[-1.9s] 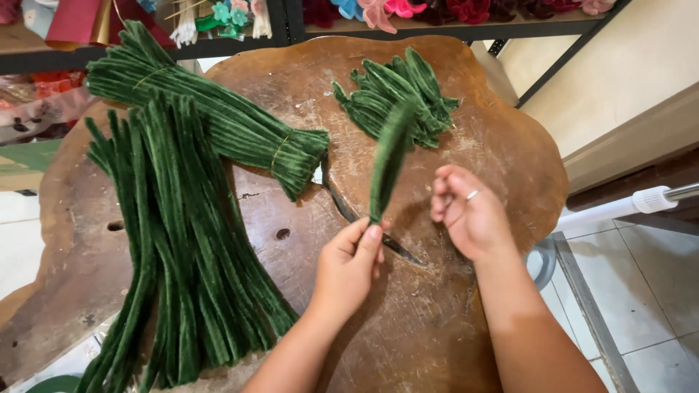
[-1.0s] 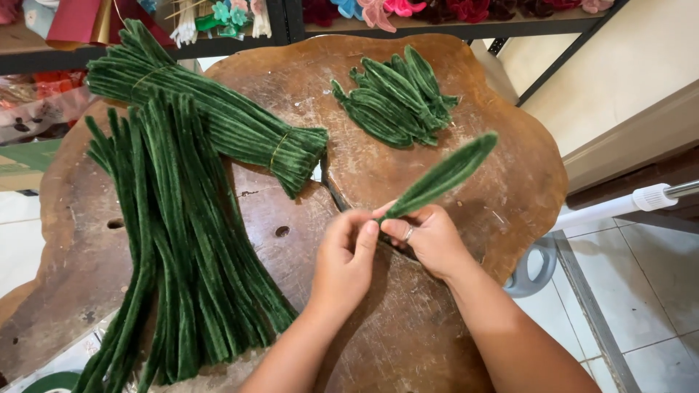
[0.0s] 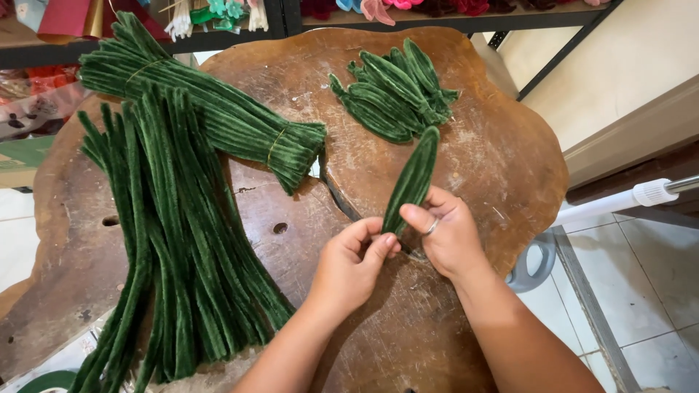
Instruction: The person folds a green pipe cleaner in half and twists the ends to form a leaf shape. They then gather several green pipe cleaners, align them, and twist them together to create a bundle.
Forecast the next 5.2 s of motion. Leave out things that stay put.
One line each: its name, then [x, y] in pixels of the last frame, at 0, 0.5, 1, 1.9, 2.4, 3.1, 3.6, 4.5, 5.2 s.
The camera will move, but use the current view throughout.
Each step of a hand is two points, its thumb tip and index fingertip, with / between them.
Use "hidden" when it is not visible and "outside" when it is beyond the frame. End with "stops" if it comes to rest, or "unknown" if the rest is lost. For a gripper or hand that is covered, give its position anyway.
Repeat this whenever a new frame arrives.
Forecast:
green pipe cleaner leaf: [412, 182] [422, 196] [429, 202] [410, 182] [418, 192] [426, 202] [412, 191] [430, 205] [419, 189]
left hand: [392, 234]/[397, 227] [397, 244]/[405, 240] [394, 246]/[405, 247] [384, 233]/[396, 231] [392, 240]/[404, 240] [395, 245]/[408, 245] [388, 238]/[399, 237] [394, 244]/[405, 249] [390, 236]/[400, 236]
right hand: [401, 207]/[403, 199] [429, 191]/[425, 180] [444, 184]/[443, 165] [398, 216]/[395, 184] [415, 196]/[413, 181] [436, 182]/[434, 167] [424, 194]/[410, 187] [441, 181]/[429, 160] [405, 205]/[399, 176]

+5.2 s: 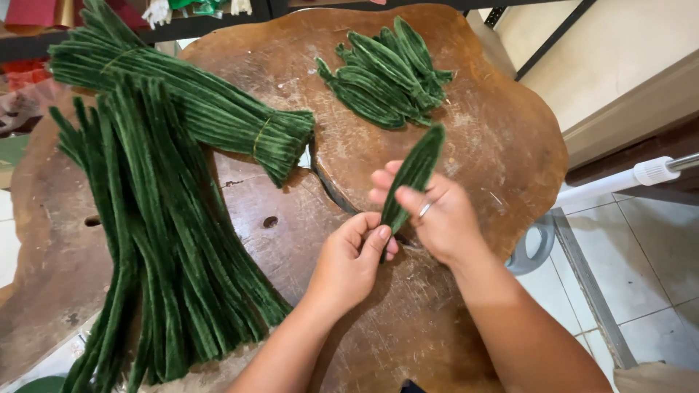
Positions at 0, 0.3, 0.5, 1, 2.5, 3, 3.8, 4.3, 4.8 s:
green pipe cleaner leaf: [413, 177] [410, 209] [413, 173] [396, 168] [413, 162] [456, 139] [545, 103] [542, 101] [534, 97]
left hand: [384, 226]/[394, 226] [386, 245]/[394, 257] [387, 226]/[396, 211] [377, 226]/[391, 228] [376, 216]/[388, 223] [374, 215]/[386, 253] [387, 231]/[399, 252] stops
right hand: [399, 194]/[392, 164] [395, 214]/[387, 151] [398, 199]/[402, 169] [375, 203]/[367, 189] [386, 207]/[371, 202] [395, 185]/[383, 181] [479, 141]/[477, 124] stops

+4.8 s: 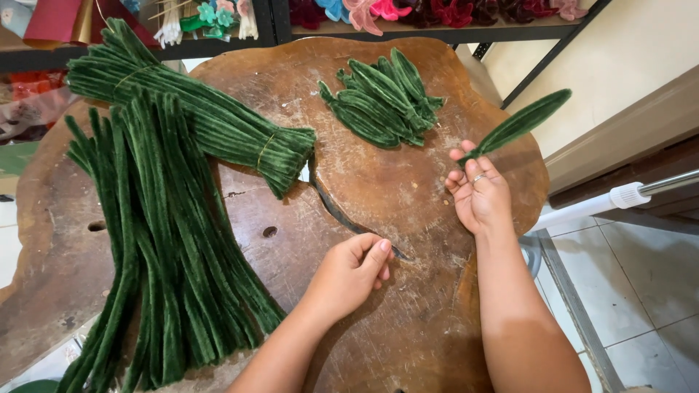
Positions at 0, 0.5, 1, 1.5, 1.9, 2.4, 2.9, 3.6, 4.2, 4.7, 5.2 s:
green pipe cleaner leaf: [518, 124] [491, 110] [346, 170] [402, 197] [403, 197] [407, 200] [403, 200] [383, 189] [397, 194] [401, 193] [411, 200]
left hand: [384, 242]/[392, 261] [383, 241]/[393, 258] [358, 218]/[367, 217] [369, 235]/[376, 241] [375, 237]/[382, 254] [373, 239]/[376, 259] [372, 236]/[382, 255] [363, 228]/[375, 245] [375, 235]/[380, 256] [378, 233]/[376, 258] [381, 240]/[390, 258]
right hand: [470, 162]/[467, 144] [461, 163]/[455, 149] [365, 243]/[355, 242] [376, 224]/[376, 205] [414, 190]/[411, 188] [363, 228]/[368, 206] [387, 200]/[390, 172] [412, 185]/[413, 166] [402, 186]/[400, 188] [371, 217]/[362, 210] [395, 186]/[388, 180]

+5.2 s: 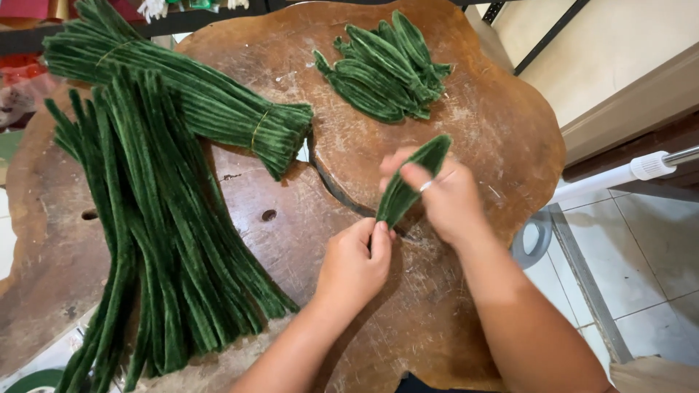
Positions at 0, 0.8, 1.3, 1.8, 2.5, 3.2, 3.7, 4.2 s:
green pipe cleaner leaf: [412, 180] [397, 165] [394, 168] [395, 172] [372, 169] [375, 189] [368, 194] [391, 205]
left hand: [380, 225]/[390, 243] [369, 217]/[377, 229] [374, 223]/[382, 234] [379, 226]/[391, 245] [363, 216]/[381, 227] [379, 223]/[390, 233] [365, 215]/[387, 233] [391, 229]/[406, 243]
right hand: [394, 166]/[387, 159] [393, 165]/[387, 189] [371, 181]/[374, 188] [362, 216]/[355, 205] [369, 203]/[367, 206] [377, 201]/[371, 199] [369, 204]/[368, 197] [381, 195]/[377, 194]

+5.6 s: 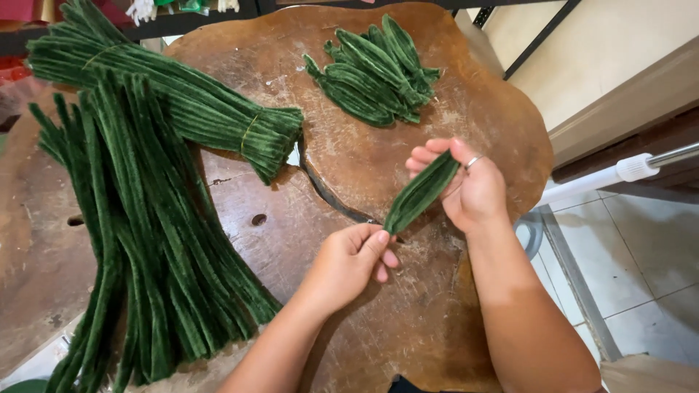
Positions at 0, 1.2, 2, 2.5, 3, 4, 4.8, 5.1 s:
green pipe cleaner leaf: [421, 192] [359, 141] [399, 44] stops
green pipe cleaner: hidden hidden hidden hidden [274, 184] [373, 190] [392, 198] [362, 226]
green pipe cleaner: hidden hidden hidden hidden [274, 193] [359, 208] [304, 209] [304, 209]
green pipe cleaner: hidden hidden hidden hidden [285, 195] [386, 197] [371, 197] [371, 197]
left hand: [382, 234]/[394, 238] [364, 211]/[367, 196] [362, 219]/[375, 210] [166, 207]/[146, 209] [271, 202]/[271, 218] [363, 212]/[358, 217] [376, 238]/[388, 209] [363, 226]/[373, 242]
right hand: [456, 140]/[430, 142] [370, 193]/[365, 188] [466, 140]/[460, 144] [436, 141]/[426, 140] [401, 161]/[383, 168] [370, 182]/[373, 192] [400, 165]/[390, 169] [379, 182]/[371, 176]

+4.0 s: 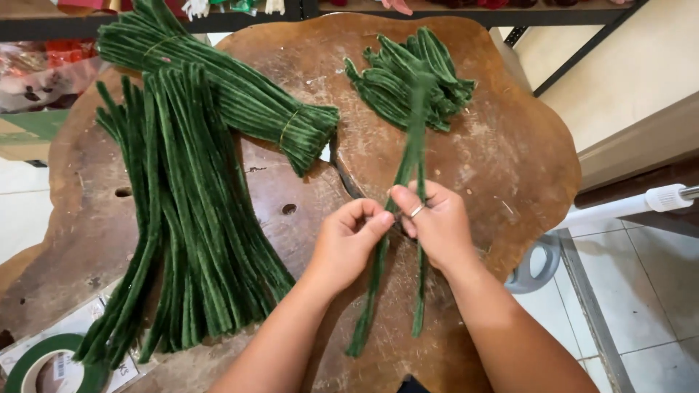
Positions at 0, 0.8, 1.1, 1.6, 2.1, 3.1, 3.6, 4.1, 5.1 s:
green pipe cleaner: [400, 194] [419, 204] [387, 228] [412, 211] [414, 208] [390, 243] [389, 243] [397, 251] [441, 211]
green pipe cleaner: [393, 207] [343, 202] stops
left hand: [388, 215]/[383, 219] [400, 240]/[414, 214] [390, 227]/[398, 244] [387, 235]/[402, 210] [384, 235]/[400, 208] [401, 234]/[400, 269] [402, 235]/[398, 270] [398, 223]/[409, 250] [404, 240]/[409, 236]
right hand: [397, 186]/[399, 197] [428, 173]/[417, 176] [406, 188]/[398, 181] [439, 168]/[417, 164] [444, 166]/[427, 176] [397, 207]/[378, 218] [397, 210]/[378, 219] [408, 182]/[390, 204] [495, 154]/[469, 163]

